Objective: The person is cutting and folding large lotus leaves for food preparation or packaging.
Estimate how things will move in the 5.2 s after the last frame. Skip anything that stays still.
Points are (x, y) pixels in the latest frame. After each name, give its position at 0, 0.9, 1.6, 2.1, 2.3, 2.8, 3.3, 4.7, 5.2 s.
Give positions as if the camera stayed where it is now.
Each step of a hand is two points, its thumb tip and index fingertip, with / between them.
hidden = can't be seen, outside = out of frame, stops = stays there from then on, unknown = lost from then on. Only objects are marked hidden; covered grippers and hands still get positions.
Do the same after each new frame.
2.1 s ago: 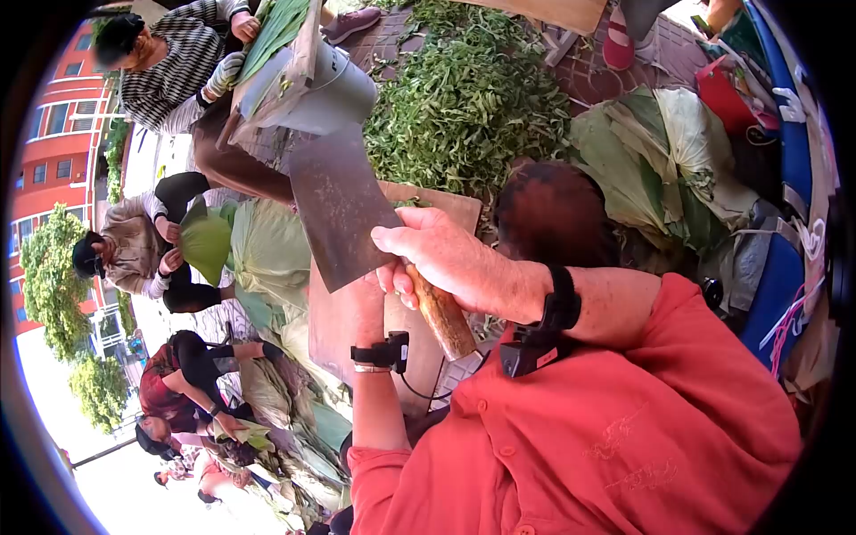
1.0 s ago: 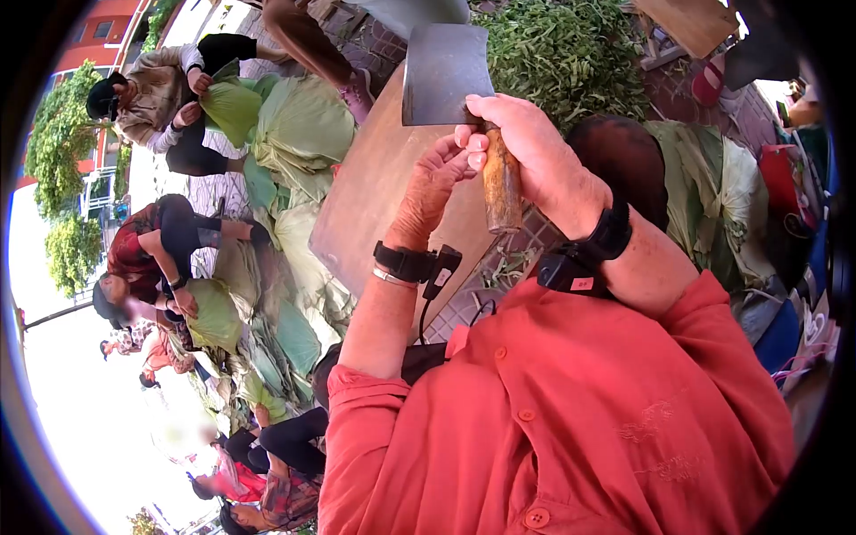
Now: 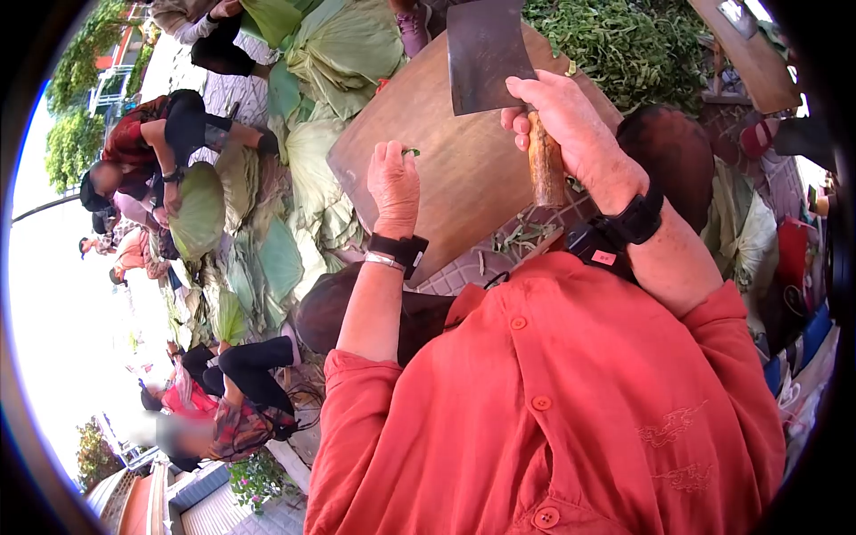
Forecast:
cleaver with wooden handle: (500, 80) (439, 128) (409, 169) (394, 154) (402, 163) (387, 161) (400, 172) stops
small folded piece of lotus leaf: (411, 152) (426, 173) (415, 178) (414, 179) (415, 178) (411, 182) (414, 183) stops
left hand: (412, 157)/(404, 153) (435, 210)/(437, 183) (436, 211)/(430, 186) (435, 211)/(427, 183) (436, 211)/(428, 185) (436, 215)/(425, 186) (438, 218)/(428, 190) (437, 222)/(429, 198) (436, 222)/(430, 200)
right hand: (513, 81)/(508, 95) (480, 149)/(478, 133) (446, 171)/(446, 166) (424, 160)/(426, 150) (431, 165)/(433, 157) (415, 167)/(419, 158) (428, 177)/(432, 168) (431, 177)/(437, 168) (435, 181)/(440, 170)

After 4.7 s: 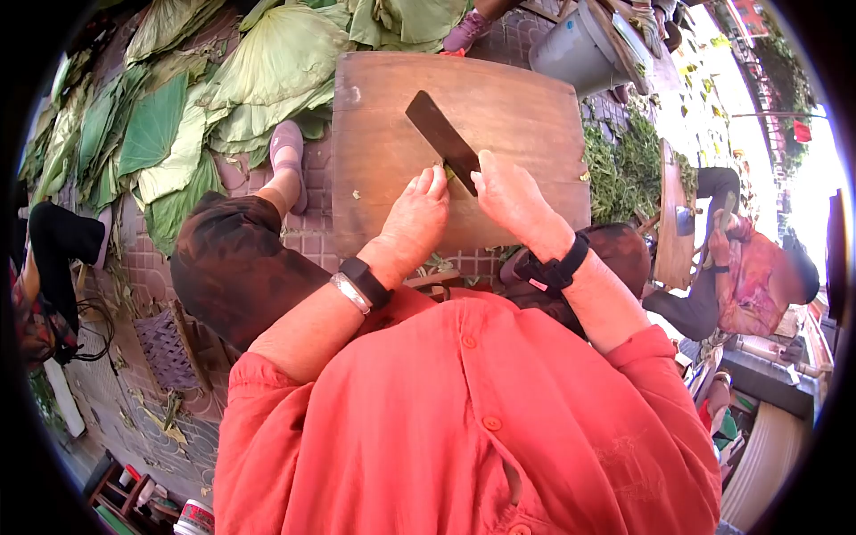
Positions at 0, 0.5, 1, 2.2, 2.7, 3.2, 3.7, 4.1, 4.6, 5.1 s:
cleaver with wooden handle: (449, 146) (457, 149) (450, 152) (435, 148) (435, 148) (435, 148) (437, 146) (455, 133) (435, 143) (436, 134)
small folded piece of lotus leaf: (447, 171) (448, 168) (446, 172) (443, 174) hidden hidden hidden (432, 159) (430, 159) (435, 165)
left hand: (434, 211)/(441, 183) (432, 210)/(439, 186) (436, 210)/(440, 188) (431, 212)/(437, 185) (430, 211)/(438, 183) (428, 202)/(432, 178) (430, 195)/(433, 175) (413, 185)/(418, 166) (421, 167)/(417, 167) (424, 167)/(418, 168)
right hand: (475, 172)/(485, 169) (486, 180)/(496, 176) (484, 180)/(491, 176) (465, 176)/(474, 173) (467, 180)/(471, 176) (470, 185)/(474, 180) (462, 181)/(473, 179) (473, 163)/(485, 160) (456, 173)/(470, 170) unknown

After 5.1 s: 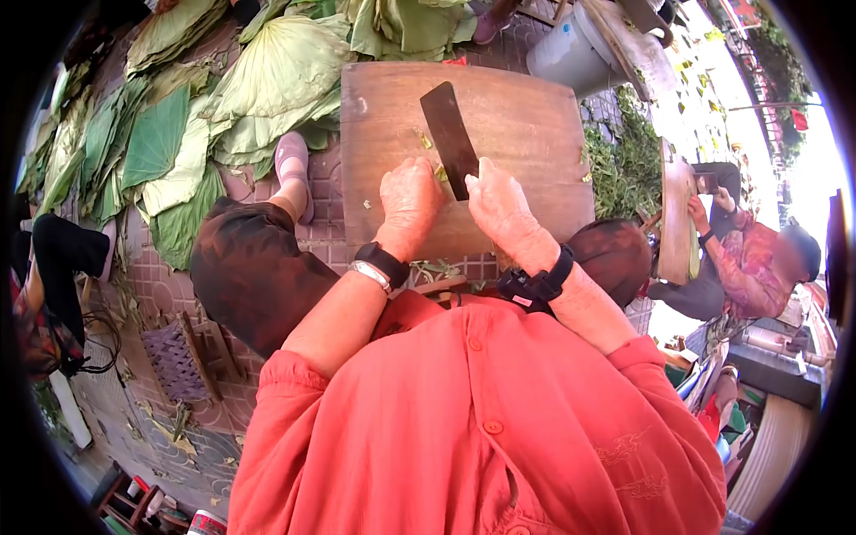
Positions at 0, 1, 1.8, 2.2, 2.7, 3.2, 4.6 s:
cleaver with wooden handle: (442, 142) (441, 127) (469, 174) (539, 160) (457, 186) (477, 198) (477, 198)
small folded piece of lotus leaf: (440, 173) hidden hidden hidden (579, 160) (579, 160) hidden
left hand: (431, 175)/(425, 177) (439, 174)/(434, 172) (409, 128)/(408, 116) (424, 126)/(425, 117) (442, 141)/(446, 131) (500, 174)/(503, 163) (503, 164)/(507, 157)

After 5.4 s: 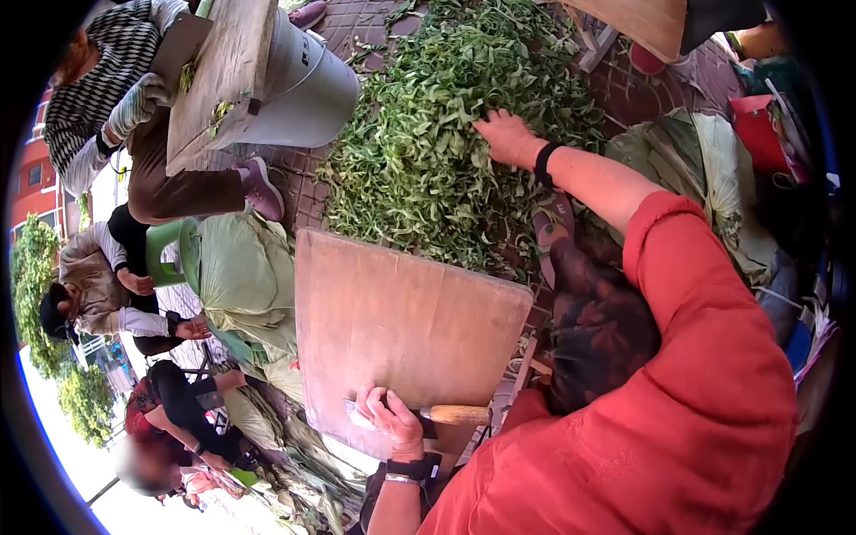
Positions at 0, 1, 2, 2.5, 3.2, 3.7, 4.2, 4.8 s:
heap of shredded lotus leaves: (455, 134) (444, 158) (439, 161) (443, 158) (448, 166) (456, 166) (447, 144) (434, 165)
right hand: (488, 146)/(476, 122) (436, 134)/(424, 110) (447, 112)/(443, 99) (496, 157)/(480, 144) (494, 201)/(479, 192) (451, 190)/(436, 186) (406, 203)/(402, 202) (431, 122)/(422, 95)

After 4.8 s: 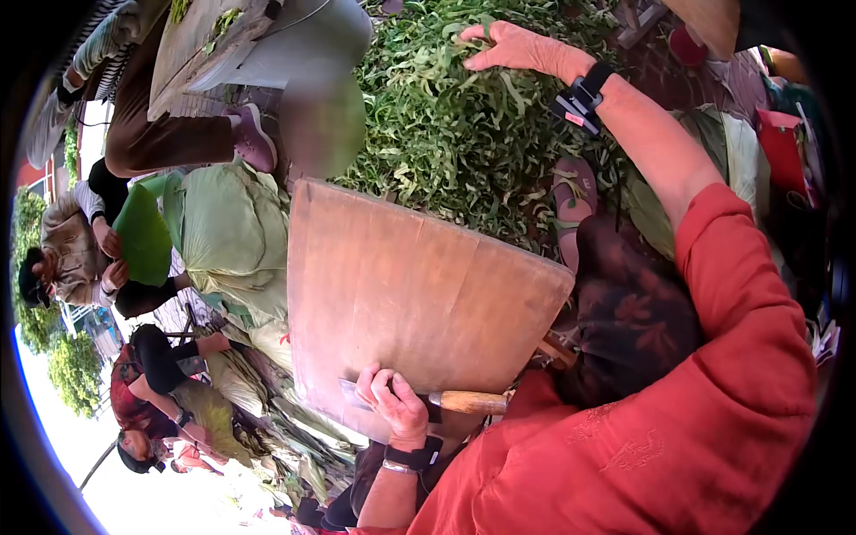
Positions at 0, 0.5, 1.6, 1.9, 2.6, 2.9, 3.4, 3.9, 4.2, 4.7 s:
heap of shredded lotus leaves: (461, 118) (463, 122) (466, 117) (467, 118) (466, 112) (466, 113) (475, 103) (469, 107) (474, 110) (455, 119)
right hand: (467, 67)/(455, 38) (433, 113)/(421, 105) (486, 32)/(486, 15) (499, 1)/(495, 3) (489, 87)/(466, 62) (518, 53)/(494, 27) (473, 105)/(457, 94) (511, 60)/(489, 43) (440, 77)/(424, 69) (440, 25)/(430, 23)

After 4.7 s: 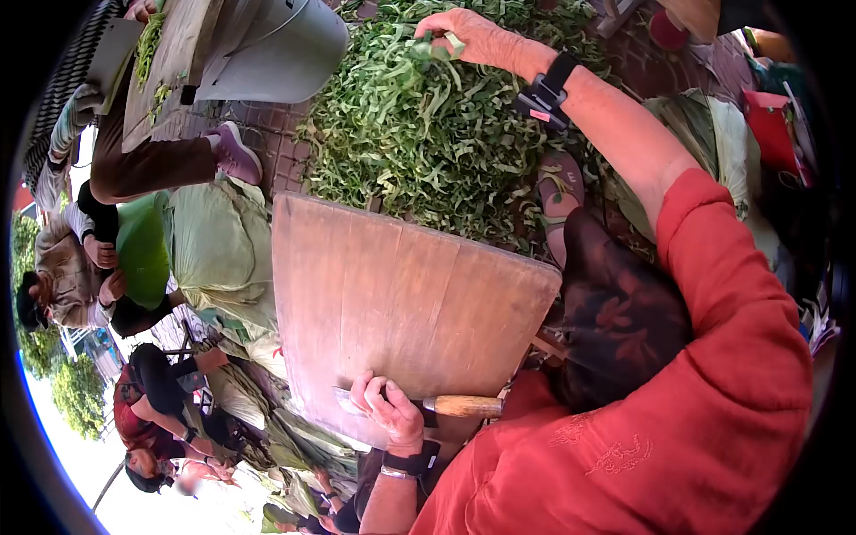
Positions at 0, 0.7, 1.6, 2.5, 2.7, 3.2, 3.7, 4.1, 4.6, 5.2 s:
heap of shredded lotus leaves: (435, 120) (430, 106) (452, 82) (457, 105) (452, 93) (450, 86) (453, 90) (472, 81) (454, 89) (466, 98)
right hand: (412, 27)/(402, 26) (371, 22)/(367, 14) (406, 201)/(382, 184) (364, 108)/(344, 76) (360, 150)/(340, 124) (416, 172)/(407, 163) (414, 25)/outside (496, 151)/(470, 98) (472, 24)/outside (487, 192)/(471, 178)

